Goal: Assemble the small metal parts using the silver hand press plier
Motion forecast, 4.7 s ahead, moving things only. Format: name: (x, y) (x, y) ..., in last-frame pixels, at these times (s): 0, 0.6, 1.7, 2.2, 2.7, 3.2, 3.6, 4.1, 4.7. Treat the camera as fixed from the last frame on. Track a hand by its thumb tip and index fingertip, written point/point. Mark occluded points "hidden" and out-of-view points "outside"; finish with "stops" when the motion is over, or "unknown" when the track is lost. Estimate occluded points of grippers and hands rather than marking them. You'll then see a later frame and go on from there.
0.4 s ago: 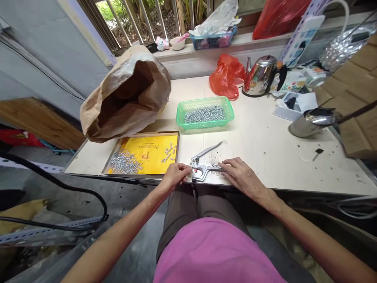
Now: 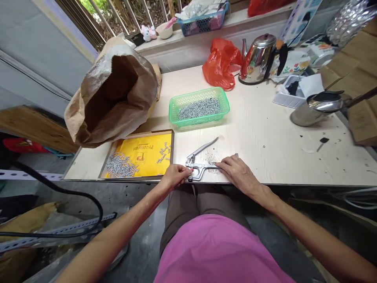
silver hand press plier: (200, 166) (200, 165) (211, 160) (208, 155) (190, 165) (191, 168) (191, 168) (194, 164) (202, 163)
small metal pin: hidden hidden hidden hidden hidden hidden hidden (165, 162) (194, 169)
left hand: (194, 171)/(190, 176) (195, 173)/(187, 179) (212, 167)/(209, 157) (210, 161)/(210, 152) (227, 182)/(223, 167) (132, 166)/(135, 165) (136, 170)/(138, 172) (164, 163)/(165, 163) (195, 169)/(191, 175)
right hand: (222, 169)/(216, 165) (216, 171)/(210, 145) (217, 165)/(216, 155) (212, 160)/(213, 151) (194, 156)/(193, 156) (179, 143)/(178, 144) (194, 134)/(193, 131) (210, 166)/(210, 167) (216, 163)/(216, 165)

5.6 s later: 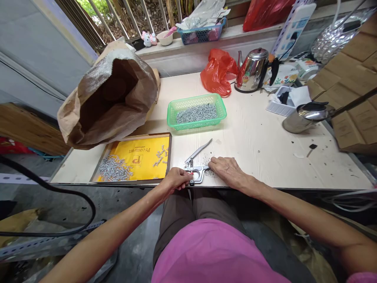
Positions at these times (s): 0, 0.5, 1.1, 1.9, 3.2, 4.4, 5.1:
silver hand press plier: (199, 168) (198, 168) (208, 163) (208, 162) (195, 176) (196, 174) (198, 171)
left hand: (196, 177)/(188, 183) (196, 177)/(188, 184) (208, 172)/(208, 156) (208, 170)/(208, 159) (131, 172)/(134, 174) (124, 171)/(125, 173) (191, 175)/(189, 180)
right hand: (215, 168)/(213, 170) (212, 171)/(201, 147) (212, 170)/(209, 157) (213, 165)/(212, 157) (190, 117)/(191, 112) (211, 177)/(208, 174) (214, 172)/(212, 172)

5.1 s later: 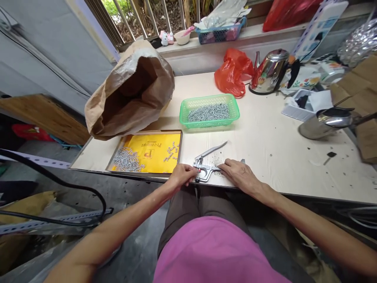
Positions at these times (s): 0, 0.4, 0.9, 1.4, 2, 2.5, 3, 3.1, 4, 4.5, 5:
silver hand press plier: (207, 168) (207, 167) (208, 167) (207, 167) (217, 163) (217, 166) (201, 167) (200, 166) (201, 168) (203, 169) (205, 170)
left hand: (201, 171)/(198, 175) (202, 173)/(196, 178) (204, 175)/(195, 179) (205, 175)/(195, 178) (216, 172)/(216, 158) (216, 169)/(215, 166) (230, 182)/(231, 173) (231, 183)/(232, 174) (183, 162)/(185, 162) (137, 166)/(138, 167) (153, 162)/(155, 163)
right hand: (224, 170)/(221, 170) (224, 169)/(223, 171) (224, 170)/(222, 170) (220, 170)/(215, 148) (222, 170)/(220, 158) (223, 167)/(223, 168) (225, 149)/(224, 150) (221, 146)/(221, 147) (206, 112)/(208, 106) unknown

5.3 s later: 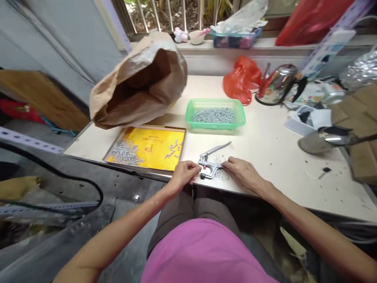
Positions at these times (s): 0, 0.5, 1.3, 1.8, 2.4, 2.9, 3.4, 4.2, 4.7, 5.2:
silver hand press plier: (212, 166) (214, 165) (212, 166) (223, 163) (224, 163) (208, 169) (204, 179) (207, 173) stops
small metal pin: hidden hidden hidden hidden hidden hidden hidden hidden (146, 155) (152, 161)
left hand: (200, 168)/(199, 171) (206, 170)/(202, 175) (207, 172)/(201, 178) (223, 170)/(225, 156) (222, 168)/(221, 163) (237, 184)/(237, 174) (237, 206)/(230, 196) (133, 152)/(135, 153) (147, 153)/(146, 155) (152, 158)/(152, 160)
right hand: (226, 166)/(224, 169) (228, 167)/(226, 169) (225, 170)/(222, 153) (227, 173)/(225, 156) (226, 168)/(228, 161) (223, 149)/(221, 147) (198, 175)/(199, 177) (224, 143)/(220, 136) (149, 154)/(150, 152) (151, 155)/(154, 158)

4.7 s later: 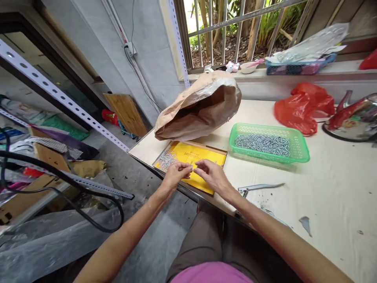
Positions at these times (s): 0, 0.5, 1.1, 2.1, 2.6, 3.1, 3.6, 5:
silver hand press plier: (252, 201) (252, 201) (252, 201) (255, 203) (254, 202) (257, 200) (268, 201) (249, 202)
small metal pin: (192, 168) (196, 175) (229, 196) (246, 205) (244, 206) hidden hidden hidden
left hand: (194, 167)/(191, 168) (197, 173)/(195, 175) (231, 197)/(227, 195) (252, 209)/(241, 208) (249, 209)/(240, 209) (255, 208)/(253, 199) (265, 207)/(268, 194) (259, 238)/(258, 230)
right hand: (196, 169)/(196, 167) (196, 169)/(197, 173) (248, 181)/(242, 176) (271, 218)/(268, 184) (271, 214)/(264, 185) (271, 211)/(263, 186) (275, 211)/(276, 196) (234, 193)/(233, 195)

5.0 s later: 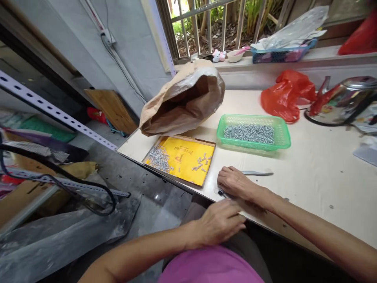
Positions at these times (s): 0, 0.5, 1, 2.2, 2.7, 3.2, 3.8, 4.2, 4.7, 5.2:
silver hand press plier: (234, 190) (236, 187) (240, 186) (242, 188) (251, 188) (255, 186) (231, 185) (229, 191) (234, 194) (234, 194)
small metal pin: hidden hidden (224, 176) (232, 192) hidden hidden hidden hidden hidden hidden
left hand: (242, 222)/(242, 215) (177, 167)/(176, 169) (221, 178)/(221, 177) (235, 194)/(228, 195) (247, 197)/(250, 182) (255, 189)/(252, 184) (263, 212)/(266, 201) (269, 228)/(264, 209) (213, 185)/(214, 183) (167, 149)/(163, 150)
right hand: (221, 183)/(221, 185) (258, 141)/(254, 136) (252, 195)/(250, 193) (257, 197)/(255, 169) (258, 197)/(258, 183) (264, 187)/(263, 188) (264, 175)/(261, 174) (225, 190)/(227, 192) (234, 140)/(231, 139) (251, 173)/(246, 165)

